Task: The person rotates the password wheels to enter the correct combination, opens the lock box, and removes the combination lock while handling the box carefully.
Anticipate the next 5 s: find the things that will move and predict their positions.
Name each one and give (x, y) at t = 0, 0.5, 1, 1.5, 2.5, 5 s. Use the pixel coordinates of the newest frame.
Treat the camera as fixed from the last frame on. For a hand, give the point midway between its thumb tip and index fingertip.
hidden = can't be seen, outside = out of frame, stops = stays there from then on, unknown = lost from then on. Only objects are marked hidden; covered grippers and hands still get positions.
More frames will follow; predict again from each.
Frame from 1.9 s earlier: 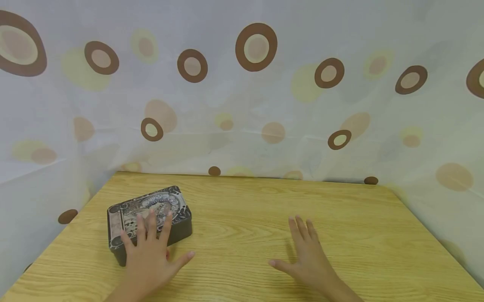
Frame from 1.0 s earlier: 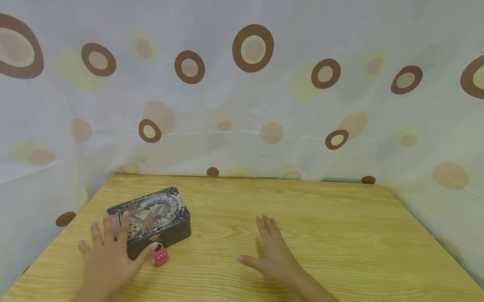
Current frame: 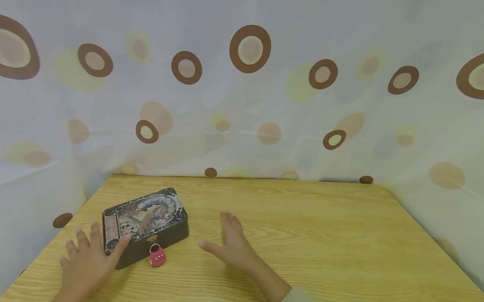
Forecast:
black illustrated tin box: (146, 224) (146, 224) (146, 224) (145, 224) (153, 223) (175, 221)
pink combination padlock: (157, 257) (157, 257) (157, 257) (158, 257) (160, 257) (172, 254)
left hand: (121, 225) (119, 228) (127, 229) (128, 229) (138, 227) (156, 221)
right hand: (218, 221) (204, 217) (195, 213) (188, 216) (197, 217) (215, 216)

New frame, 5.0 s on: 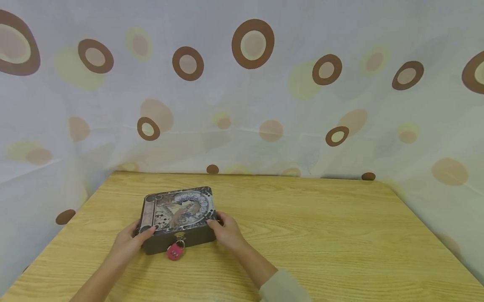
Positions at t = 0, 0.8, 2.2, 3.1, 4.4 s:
black illustrated tin box: (178, 218) (189, 217) (207, 218) (221, 218) (236, 216)
pink combination padlock: (175, 251) (185, 249) (201, 249) (215, 249) (229, 247)
left hand: (159, 218) (169, 216) (185, 217) (200, 215) (214, 212)
right hand: (217, 213) (227, 213) (244, 217) (258, 218) (272, 216)

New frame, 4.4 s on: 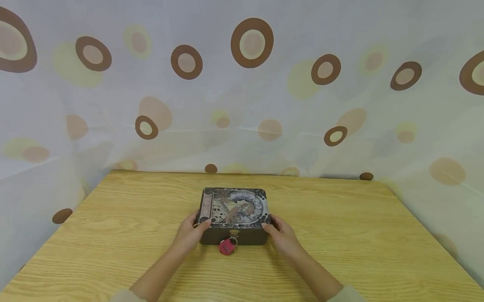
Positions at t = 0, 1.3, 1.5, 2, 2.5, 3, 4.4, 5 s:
black illustrated tin box: (234, 216) (246, 215) (248, 215) (251, 214) stops
pink combination padlock: (227, 247) (240, 245) (241, 245) (245, 244) stops
left hand: (212, 212) (226, 210) (227, 210) (230, 209) (230, 209) (229, 211) (240, 237) (248, 236)
right hand: (270, 216) (282, 216) (283, 216) (287, 217) (287, 215) (286, 216) (275, 243) (261, 242)

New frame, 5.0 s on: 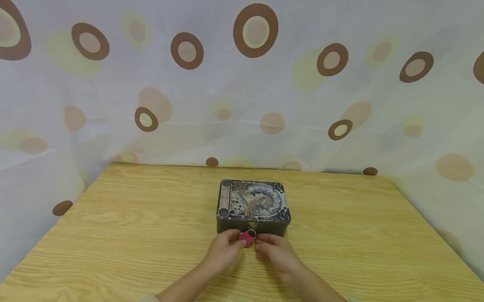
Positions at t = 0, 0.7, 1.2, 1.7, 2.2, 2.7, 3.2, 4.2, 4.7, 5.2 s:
left hand: (249, 231) (251, 236) (255, 238) stops

